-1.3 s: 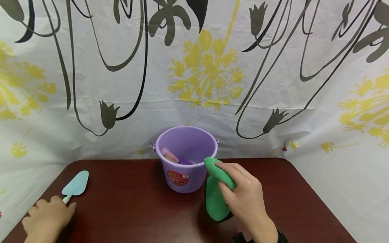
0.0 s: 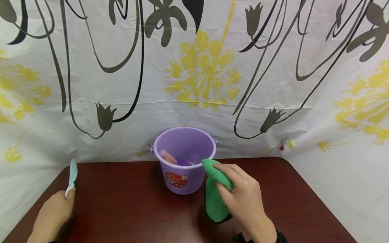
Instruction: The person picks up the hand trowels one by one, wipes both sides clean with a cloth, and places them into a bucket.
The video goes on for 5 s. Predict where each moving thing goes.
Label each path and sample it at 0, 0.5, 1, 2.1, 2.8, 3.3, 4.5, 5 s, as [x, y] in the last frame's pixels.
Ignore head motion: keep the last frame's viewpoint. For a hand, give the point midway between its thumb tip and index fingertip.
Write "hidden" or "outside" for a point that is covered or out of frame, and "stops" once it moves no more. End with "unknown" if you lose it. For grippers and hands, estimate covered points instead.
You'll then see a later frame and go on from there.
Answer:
light blue hand trowel: [72, 180] [105, 162] [134, 163] [179, 169] [180, 169] [176, 172] [182, 175] [184, 179]
green cloth with dark trim: [218, 191] [215, 192] [212, 195] [192, 210] [194, 208] [203, 198] [185, 215] [195, 209]
left hand: [70, 199] [105, 177] [132, 181] [171, 189] [170, 191] [165, 193] [172, 195] [172, 200]
right hand: [220, 173] [218, 174] [214, 177] [197, 183] [201, 181] [214, 173] [191, 189] [202, 179]

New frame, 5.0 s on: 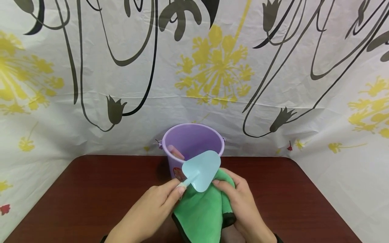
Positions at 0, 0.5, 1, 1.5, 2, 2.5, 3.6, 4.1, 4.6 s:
green cloth with dark trim: [205, 205] [220, 192] [213, 194] [196, 208] [197, 209] [207, 201] [206, 202] [196, 206] [193, 206]
right hand: [212, 176] [231, 165] [224, 169] [204, 181] [203, 183] [216, 175] [217, 179] [201, 191] [199, 195]

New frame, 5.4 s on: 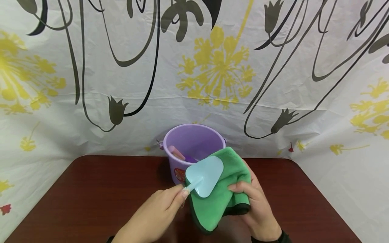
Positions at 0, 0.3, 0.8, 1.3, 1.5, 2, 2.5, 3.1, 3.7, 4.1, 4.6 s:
light blue hand trowel: [199, 181] [200, 181] [200, 183] [202, 187] [202, 188] [203, 191] [202, 189] [196, 183] [195, 181] [191, 179] [190, 180]
green cloth with dark trim: [219, 189] [220, 189] [215, 193] [201, 203] [197, 206] [196, 206] [204, 200] [218, 190] [219, 185] [210, 187] [205, 190]
left hand: [187, 201] [187, 202] [189, 203] [189, 206] [188, 209] [187, 210] [185, 209] [182, 203] [183, 200] [179, 197] [178, 197]
right hand: [229, 173] [230, 173] [224, 174] [210, 193] [206, 198] [205, 202] [216, 183] [226, 175] [227, 175] [220, 175] [217, 177]

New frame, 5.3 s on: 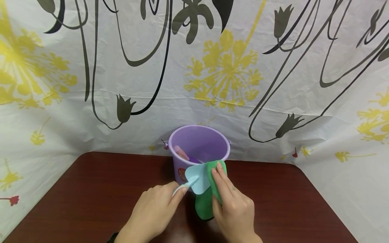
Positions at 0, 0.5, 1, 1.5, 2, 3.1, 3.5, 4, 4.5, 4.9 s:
green cloth with dark trim: [210, 191] [210, 190] [211, 192] [199, 205] [202, 206] [213, 200] [202, 206] [205, 206] [207, 205] [209, 203]
left hand: [183, 196] [184, 196] [185, 195] [183, 193] [185, 196] [188, 199] [186, 199] [189, 200] stops
right hand: [219, 179] [222, 179] [218, 180] [199, 193] [201, 191] [218, 183] [204, 189] [207, 187] [212, 185] [216, 183]

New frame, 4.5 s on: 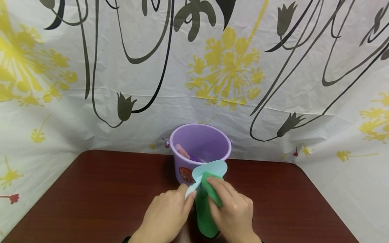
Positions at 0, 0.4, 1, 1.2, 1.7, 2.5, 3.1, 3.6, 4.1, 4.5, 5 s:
light blue hand trowel: [202, 178] [202, 178] [204, 180] [204, 181] [204, 182] [204, 182] [206, 185] [207, 185] [207, 187] [208, 189] [207, 191]
green cloth with dark trim: [209, 204] [211, 202] [220, 193] [222, 192] [222, 191] [211, 203] [210, 206] [211, 206] [214, 207] [218, 207] [219, 208]
left hand: [191, 199] [192, 200] [194, 202] [194, 202] [194, 203] [192, 203] [194, 206] [197, 207] [198, 208] [199, 210] [198, 212]
right hand: [214, 185] [218, 182] [230, 177] [233, 175] [232, 175] [204, 189] [206, 189] [214, 187] [218, 184] [223, 181] [218, 184]

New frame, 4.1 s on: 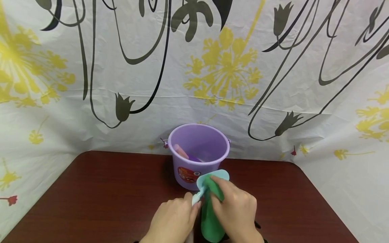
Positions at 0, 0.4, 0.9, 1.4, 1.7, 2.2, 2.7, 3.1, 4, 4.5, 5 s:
green cloth with dark trim: [213, 207] [217, 206] [217, 207] [208, 209] [212, 207] [216, 205] [217, 205] [212, 207] [212, 207] [220, 201] [237, 191]
left hand: [197, 208] [197, 210] [197, 212] [194, 212] [197, 210] [200, 208] [197, 209] [195, 210] [194, 207] [190, 203] [188, 200]
right hand: [216, 184] [221, 181] [216, 184] [204, 193] [210, 188] [221, 180] [220, 181] [210, 189] [213, 186] [227, 175] [247, 167]

